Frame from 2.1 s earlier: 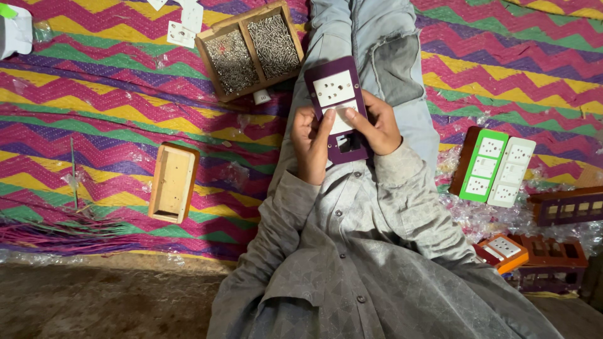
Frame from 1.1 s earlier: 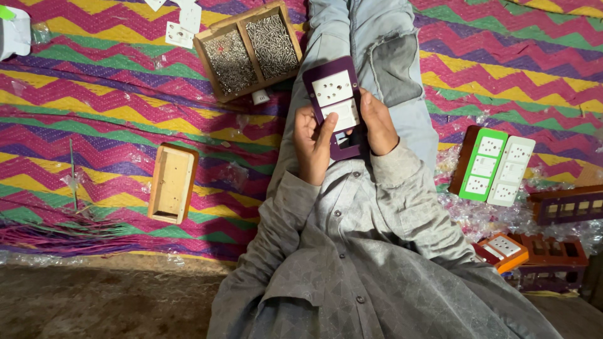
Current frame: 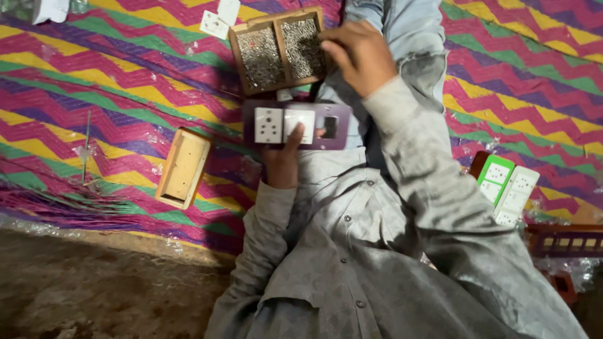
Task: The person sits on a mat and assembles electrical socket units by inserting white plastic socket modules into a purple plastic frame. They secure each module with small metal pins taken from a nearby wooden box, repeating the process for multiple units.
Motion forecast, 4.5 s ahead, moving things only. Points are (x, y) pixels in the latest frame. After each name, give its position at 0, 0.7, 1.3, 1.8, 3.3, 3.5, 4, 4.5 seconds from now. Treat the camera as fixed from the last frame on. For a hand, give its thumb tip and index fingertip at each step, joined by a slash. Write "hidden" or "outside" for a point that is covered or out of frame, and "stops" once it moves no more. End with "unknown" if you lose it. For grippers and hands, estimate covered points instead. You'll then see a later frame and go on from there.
purple plastic socket frame: (297, 125) (165, 140) (180, 140) (215, 113) (337, 122) (343, 124) (329, 129) (327, 128)
white socket module: hidden hidden hidden outside (371, 125) (373, 128) (358, 131) (354, 130)
left hand: (301, 127)/(295, 120) (172, 133)/(167, 131) (195, 135)/(176, 134) (221, 67)/(196, 65) (361, 140)/(358, 131) (364, 135)/(363, 124) (353, 135)/(348, 126) (352, 135)/(347, 125)
right hand: (326, 49)/(325, 38) (269, 61)/(267, 51) outside (245, 5)/outside (362, 151)/(389, 94) (367, 153)/(386, 98) (303, 67)/(297, 48) (305, 58)/(304, 56)

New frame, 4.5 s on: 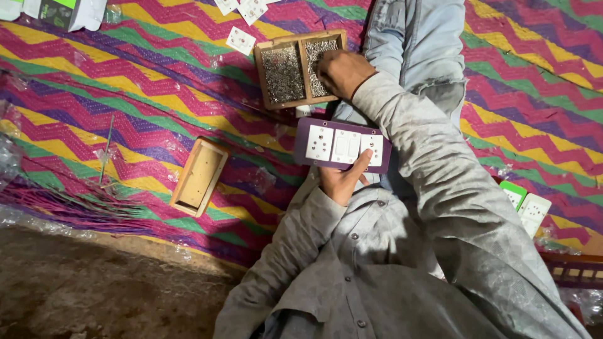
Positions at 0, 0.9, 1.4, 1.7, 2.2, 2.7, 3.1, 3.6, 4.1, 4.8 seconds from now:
purple plastic socket frame: (344, 146) (348, 151) (349, 153) (354, 157) (355, 155) (360, 146) (382, 159) (371, 171) (240, 131) (264, 144)
white socket module: (371, 150) (379, 154) (379, 157) (383, 158) (385, 162) (391, 154) (406, 162) (395, 168) (229, 111) (253, 119)
small metal screw pin: hidden (403, 139) (388, 149) (388, 151) (388, 150) (394, 141) hidden hidden hidden hidden
left hand: (368, 154)/(364, 144) (376, 160)/(372, 160) (378, 161)/(373, 165) (382, 163)/(379, 161) (382, 167)/(380, 163) (381, 179)/(376, 165) (388, 192)/(412, 163) (382, 188)/(396, 156) (235, 137)/(235, 111) (236, 147)/(266, 124)
right hand: (325, 77)/(324, 74) (416, 140)/(415, 136) (396, 153)/(398, 147) (390, 153)/(398, 148) (392, 154)/(401, 152) (412, 139)/(403, 136) (421, 140)/(410, 140) (406, 140)/(399, 142) (321, 79)/(314, 70) (288, 79)/(291, 80)

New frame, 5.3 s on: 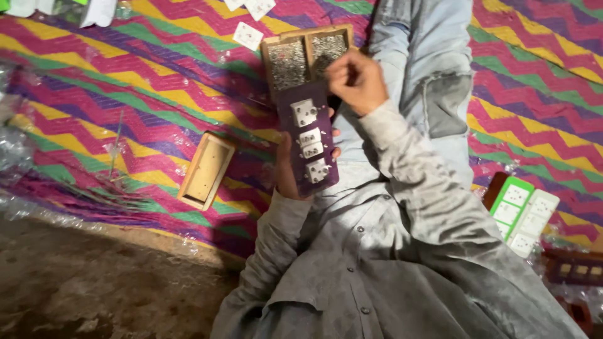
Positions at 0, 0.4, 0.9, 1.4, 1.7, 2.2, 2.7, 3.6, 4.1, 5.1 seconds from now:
purple plastic socket frame: (309, 139) (369, 138) stops
white socket module: (304, 113) (372, 113) (376, 114) (377, 114) (376, 113) (376, 114) (377, 113) (372, 112) stops
small metal nut: hidden (392, 118) (392, 112) (392, 113) (392, 113) (395, 114) (392, 113) (386, 115) (381, 126) (381, 126)
left hand: (281, 132)/(313, 109) (350, 124)/(380, 121) (354, 123)/(386, 126) (355, 126)/(384, 127) (356, 126)/(381, 127) (356, 126)/(382, 126) (357, 125)/(383, 125) (351, 124)/(379, 123) stops
right hand: (332, 78)/(332, 72) (399, 121)/(399, 113) (397, 119)/(396, 113) (399, 118)/(398, 111) (400, 118)/(399, 112) (399, 119)/(401, 111) (395, 120)/(398, 111) (386, 126)/(392, 118) (381, 130)/(389, 122) (382, 129)/(393, 114)

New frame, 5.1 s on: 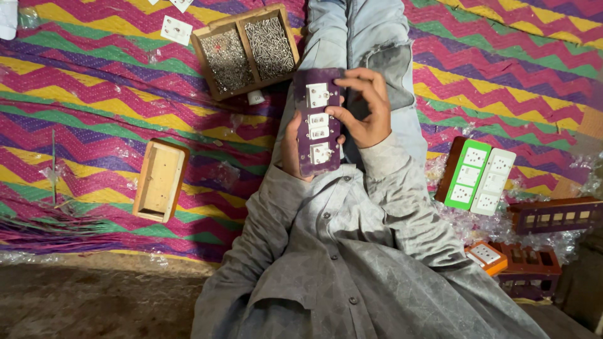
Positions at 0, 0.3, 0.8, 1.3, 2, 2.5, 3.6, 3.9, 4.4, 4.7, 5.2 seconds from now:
purple plastic socket frame: (318, 121) (317, 122) (316, 122) (316, 121) (311, 125) (342, 124) (325, 126) stops
white socket module: (318, 95) (316, 95) (316, 95) (315, 94) (310, 96) (338, 102) (316, 106) (315, 106) (313, 108) (313, 108) (317, 109)
small metal screw pin: hidden hidden hidden hidden hidden hidden hidden hidden (337, 71) (334, 101) (326, 112)
left hand: (295, 110)/(327, 103) (295, 109)/(329, 105) (294, 109)/(328, 102) (294, 107)/(329, 103) (290, 115)/(313, 102) (323, 124)/(318, 96) (317, 109)/(315, 102) (316, 107)/(312, 101) (313, 109)/(310, 102) (313, 108)/(308, 102) (322, 113)/(315, 105)
right hand: (329, 112)/(337, 95) (327, 111)/(337, 104) (326, 111)/(336, 100) (327, 112)/(335, 103) (324, 115)/(333, 104) (346, 97)/(348, 89) (281, 63)/(277, 58) (274, 51)/(275, 47) (342, 70)/(348, 63) (342, 103)/(341, 95) (336, 109)/(338, 104)

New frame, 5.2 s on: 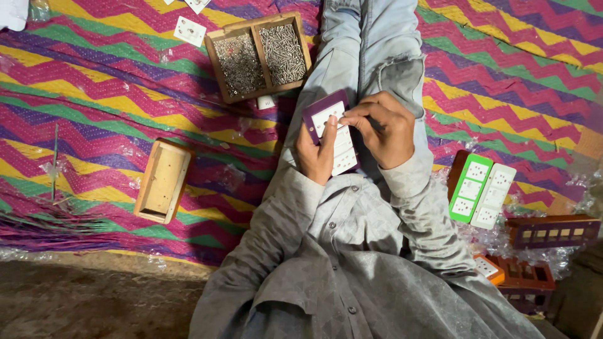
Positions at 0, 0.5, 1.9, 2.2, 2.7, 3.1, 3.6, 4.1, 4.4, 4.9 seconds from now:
purple plastic socket frame: (334, 135) (335, 136) (331, 172) (303, 159) (163, 125) (161, 120) (203, 110) (306, 91) (319, 90) (321, 90)
white socket module: (329, 118) (333, 120) (300, 167) (272, 161) (205, 148) (203, 145) (238, 138) (323, 125) (332, 127) (333, 127)
left hand: (334, 122)/(327, 113) (336, 125)/(329, 115) (321, 202)/(300, 150) (308, 191)/(269, 143) (162, 163)/(191, 119) (153, 157)/(192, 113) (189, 145)/(226, 108) (285, 113)/(313, 95) (296, 110)/(323, 96) (299, 111)/(323, 95)
right hand: (349, 118)/(351, 114) (347, 118)/(356, 102) (351, 150)/(334, 152) (319, 134)/(304, 139) (250, 73)/(242, 64) (248, 71)/(249, 72) (261, 51)/(259, 50) (359, 128)/(360, 120) stops

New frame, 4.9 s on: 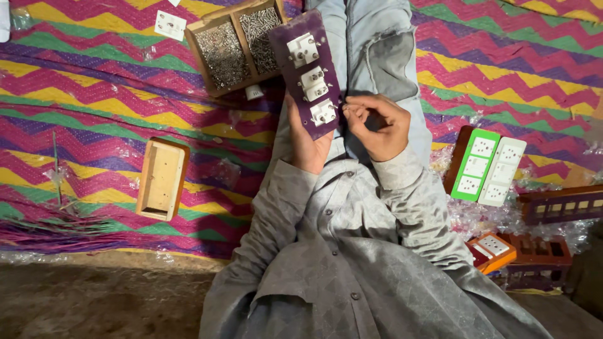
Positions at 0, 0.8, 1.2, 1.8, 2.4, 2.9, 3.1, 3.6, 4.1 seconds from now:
small metal nut: (345, 106) (340, 106) (336, 108) (333, 108) (333, 117) (330, 124) stops
right hand: (349, 113)/(350, 103) (346, 114)/(347, 106) (340, 114)/(342, 103) (338, 115)/(337, 104) (334, 121)/(337, 107) (331, 123)/(337, 115) (331, 124)/(338, 105) (329, 127)/(335, 116) (328, 126)/(340, 110)

